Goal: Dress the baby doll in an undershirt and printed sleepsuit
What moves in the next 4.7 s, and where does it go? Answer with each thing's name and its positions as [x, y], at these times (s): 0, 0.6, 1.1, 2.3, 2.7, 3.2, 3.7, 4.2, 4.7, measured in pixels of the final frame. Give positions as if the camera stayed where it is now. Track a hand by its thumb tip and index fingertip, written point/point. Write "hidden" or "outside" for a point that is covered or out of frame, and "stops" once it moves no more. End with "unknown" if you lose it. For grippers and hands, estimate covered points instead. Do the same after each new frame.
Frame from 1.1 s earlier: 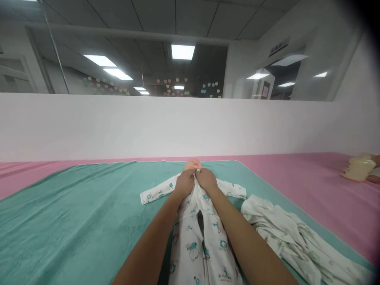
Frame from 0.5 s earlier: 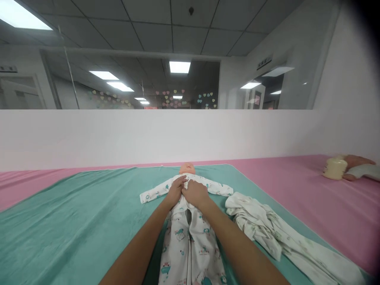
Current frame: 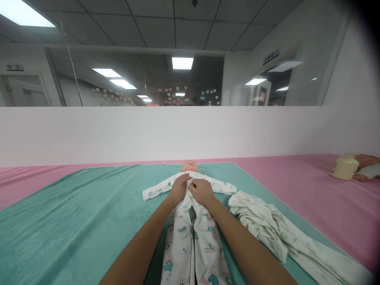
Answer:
left hand: [185, 182]/[192, 179] [186, 183]/[190, 178] [186, 181]/[193, 179] [185, 192]/[191, 188] [184, 192]/[191, 189] [184, 196]/[191, 202] [171, 189]/[170, 191] [146, 191]/[148, 191] [156, 194]/[155, 188]
right hand: [192, 184]/[193, 190] [196, 181]/[196, 184] [195, 180]/[195, 182] [189, 197]/[193, 198] [192, 200]/[196, 206] [203, 188]/[205, 193] [238, 189]/[239, 191] [207, 184]/[207, 177] [171, 190]/[170, 184]

